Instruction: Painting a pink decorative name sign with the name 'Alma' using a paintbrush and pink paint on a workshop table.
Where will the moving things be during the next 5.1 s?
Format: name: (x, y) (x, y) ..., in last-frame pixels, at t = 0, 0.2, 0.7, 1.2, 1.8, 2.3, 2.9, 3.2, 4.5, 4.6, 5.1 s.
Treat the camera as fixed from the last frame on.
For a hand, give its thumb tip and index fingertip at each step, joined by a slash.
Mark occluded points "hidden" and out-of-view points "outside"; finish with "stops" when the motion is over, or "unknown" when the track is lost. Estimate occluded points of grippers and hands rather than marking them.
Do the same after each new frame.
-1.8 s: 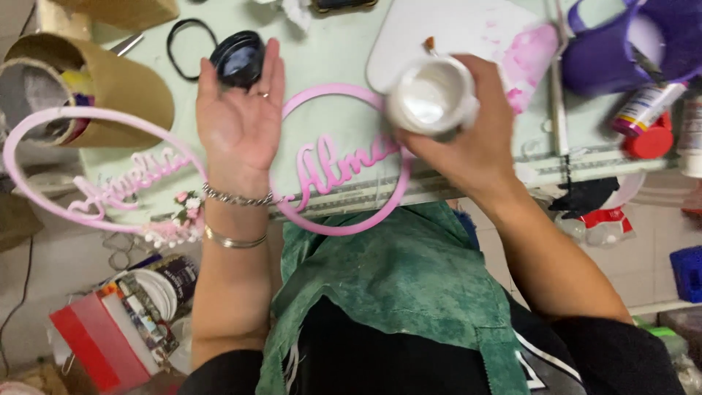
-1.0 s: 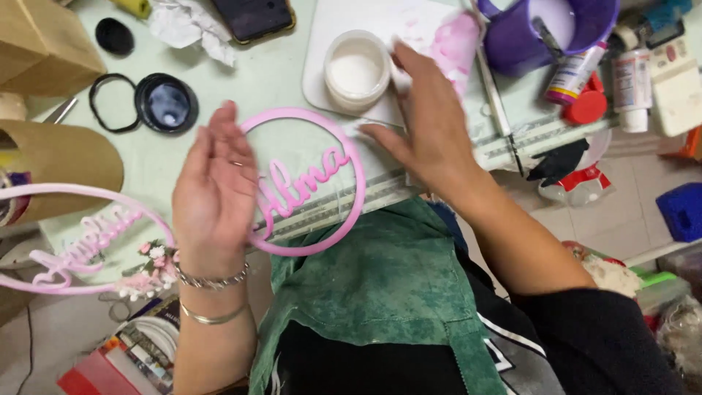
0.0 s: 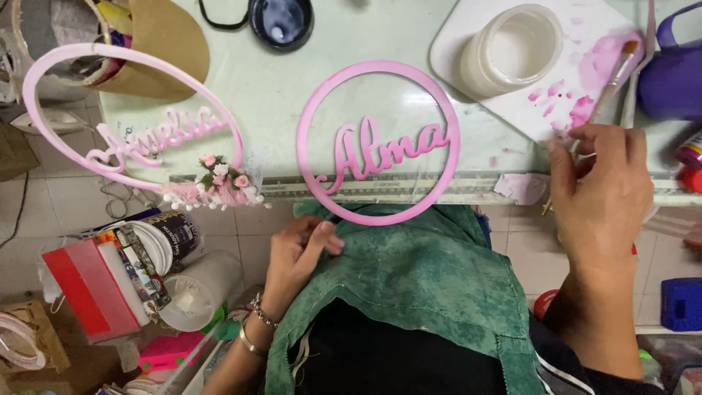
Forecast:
wooden-handled flat paintbrush: (593, 117) (599, 124) (590, 134) (591, 134) (611, 123) (621, 155) (596, 141) (585, 141) (605, 147) (645, 168) (627, 186)
left hand: (330, 225)/(334, 235) (335, 220)/(345, 218) (339, 151)/(334, 126) outside outside outside outside outside unknown
right hand: (556, 145)/(578, 137) (563, 154)/(591, 149) (576, 161)/(604, 146) (574, 163)/(597, 145) (580, 168)/(570, 148) (535, 164)/(580, 165) (569, 177)/(580, 154) (558, 168)/(562, 149) (586, 156)/(612, 143) (624, 166)/(639, 158) (582, 163)/(576, 157)

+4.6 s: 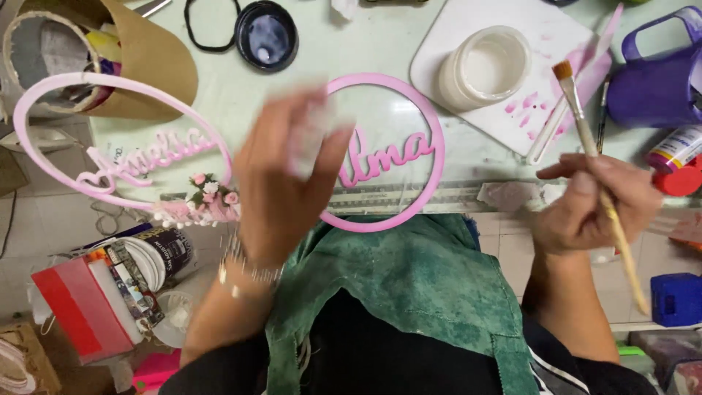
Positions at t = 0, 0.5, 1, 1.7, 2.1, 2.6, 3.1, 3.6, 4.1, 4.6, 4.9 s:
translucent white jar: (486, 68) (486, 68) (487, 68) (476, 117) (461, 145) (465, 158) (470, 158) (472, 159) (475, 159) (479, 160) (481, 159)
wooden-handled flat paintbrush: (599, 181) (577, 195) (626, 170) (609, 136) stops
white plastic palette knife: (573, 90) (573, 90) (573, 90) (584, 86) (667, 258) (560, 235) (569, 230) (571, 239) (575, 236) (589, 247) (587, 236)
left hand: (344, 125)/(330, 105) (419, 180)/(391, 113) (495, 122)/(481, 25) (480, 161)/(475, 78) (456, 173)/(460, 105) (462, 184)/(464, 114) (470, 185)/(470, 115) (477, 188)/(472, 114) (478, 186)/(476, 116) (479, 189)/(480, 116) (484, 190)/(483, 116)
right hand: (590, 175)/(602, 168) (554, 172)/(548, 167) (605, 164)/(596, 136) (554, 161)/(575, 123) outside (568, 262)/(567, 230) (576, 254)/(564, 230) (595, 250)/(580, 227) (596, 258)/(582, 231) (588, 258)/(595, 235) (584, 254)/(593, 230)

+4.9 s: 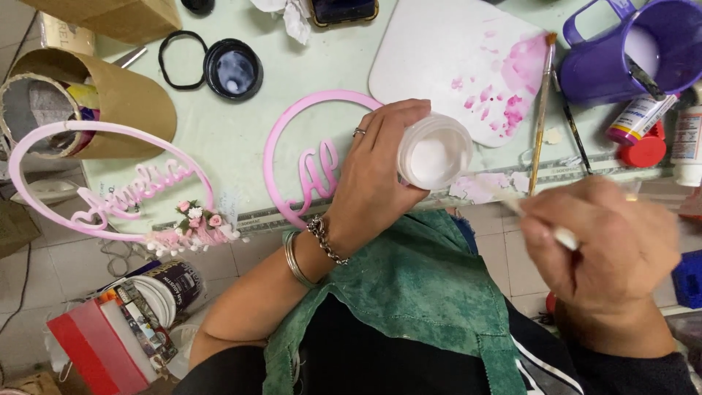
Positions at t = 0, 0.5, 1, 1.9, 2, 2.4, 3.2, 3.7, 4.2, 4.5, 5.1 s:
translucent white jar: (434, 151) (439, 153) (440, 150) (445, 147) (446, 148) (447, 149) (439, 150) (437, 151) (420, 153) (405, 155) (381, 164)
white plastic palette knife: (518, 205) (504, 214) (532, 212) (528, 198) (512, 208) (509, 211) (515, 212) (507, 216) (518, 212) (494, 204) (470, 203)
left hand: (443, 180)/(426, 111) (447, 172)/(431, 110) (449, 169)/(432, 110) (449, 166)/(436, 106) (449, 167)/(436, 106) (450, 165)/(438, 107) (447, 173)/(430, 108) (441, 178)/(424, 109) (426, 183)/(402, 112) (413, 185)/(387, 117) (391, 192)/(356, 130)
right hand: (526, 224)/(534, 202) (540, 227)/(529, 206) (548, 229)/(543, 207) (546, 223)/(541, 201) (557, 225)/(549, 203) (556, 226)/(540, 214) (540, 230)/(531, 221) (549, 229)/(542, 210) (530, 222)/(526, 202) (515, 230)/(518, 210) (487, 238)/(486, 216)

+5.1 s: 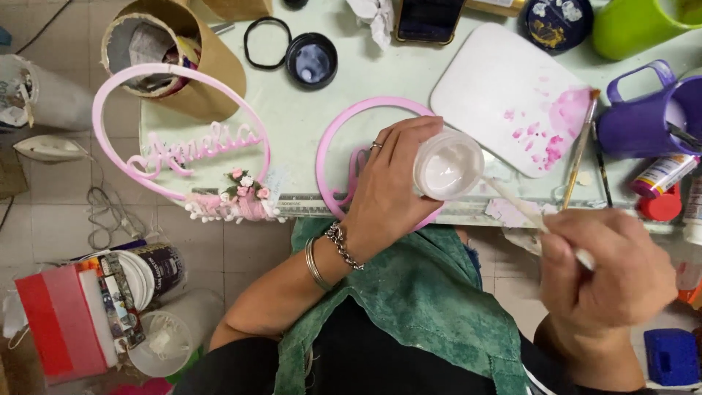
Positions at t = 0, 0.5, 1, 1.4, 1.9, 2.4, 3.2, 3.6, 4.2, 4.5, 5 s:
translucent white jar: (448, 165) (434, 165) (431, 165) (431, 165) (435, 166) (434, 164) (437, 164) (435, 163) (432, 162) (431, 164) (426, 161)
white plastic palette knife: (526, 211) (499, 227) (481, 229) (486, 224) (494, 207) (505, 224) (495, 230) (490, 228) (502, 213) (500, 225) (514, 238)
left hand: (446, 193)/(437, 128) (437, 194)/(421, 129) (436, 190)/(418, 128) (439, 189)/(416, 129) (440, 186)/(420, 127) (442, 185)/(421, 126) (444, 186)/(422, 126) (441, 188)/(420, 126) (442, 188)/(416, 125) (443, 187)/(415, 125) (443, 185)/(410, 123)
right hand: (550, 237)/(543, 223) (528, 238)/(521, 231) (519, 238)/(518, 236) (525, 242)/(522, 229) (515, 249)/(525, 231) (517, 248)/(524, 235) (517, 250)/(528, 234) (519, 248)/(520, 233) (524, 243)/(518, 234) (528, 247)/(524, 232) (568, 312)/(570, 284)

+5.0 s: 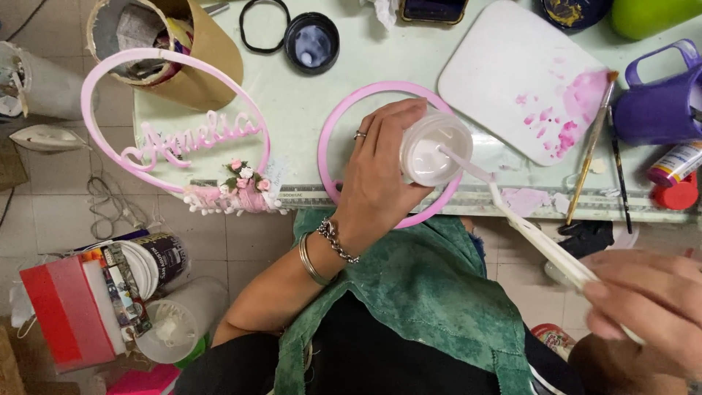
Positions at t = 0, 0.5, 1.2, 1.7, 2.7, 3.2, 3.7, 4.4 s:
translucent white jar: (435, 149) (437, 145) (405, 143) (402, 145) (390, 153) (364, 139) (335, 131) (330, 113)
white plastic palette knife: (532, 233) (594, 198) (551, 110) (567, 108) (576, 66) (564, 82) stops
pink 'Alma' ring sign: (382, 155) (382, 155) (382, 155) (382, 155) (382, 155) (382, 155) (402, 158) (452, 154)
left hand: (452, 174)/(419, 109) (452, 176)/(425, 105) (432, 165)/(404, 99) (433, 168)/(403, 100) (420, 172)/(386, 109) (393, 164)/(348, 96) (369, 156)/(317, 94) (360, 137)/(312, 87)
right hand: (584, 307)/(587, 279) outside/(669, 228) (561, 168)/(576, 159) (569, 164)/(563, 147) (575, 84)/(580, 86) (433, 210)/(436, 179) (438, 220)/(425, 211) (456, 229)/(456, 219)

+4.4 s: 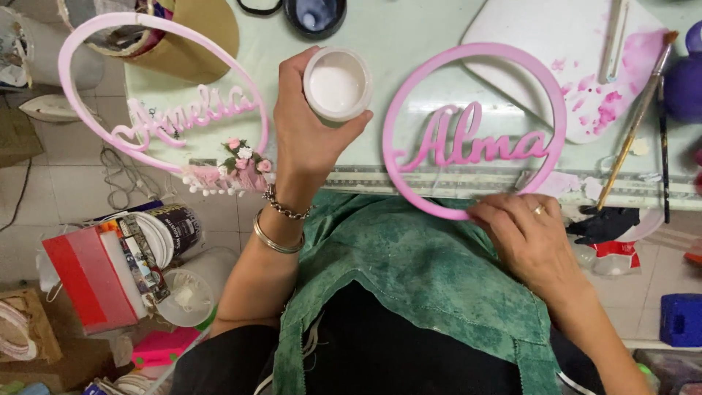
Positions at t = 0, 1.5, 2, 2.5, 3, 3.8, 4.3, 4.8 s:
wooden-handled flat paintbrush: (635, 121) (642, 142) (663, 184) (652, 155) (625, 137) stops
pink 'Alma' ring sign: (474, 132) (468, 119) (468, 119) (468, 119) (467, 122) (457, 139) (449, 136) (447, 131)
thin black paintbrush: (664, 151) (664, 151) (664, 151) (664, 151) (664, 151) (672, 122) (677, 196) outside
left hand: (369, 114)/(315, 55) (401, 236)/(414, 230) (386, 251)/(373, 226) (375, 223)/(383, 212) (427, 192)/(450, 212) (406, 205)/(414, 219) (381, 194)/(404, 213) (412, 261)/(432, 256)
right hand: (473, 216)/(474, 206) (640, 176)/(611, 158) (678, 237)/(652, 213) (638, 162)/(644, 162) (662, 168)/(642, 143) (676, 166)/(670, 146) (678, 218)/(649, 194) outside

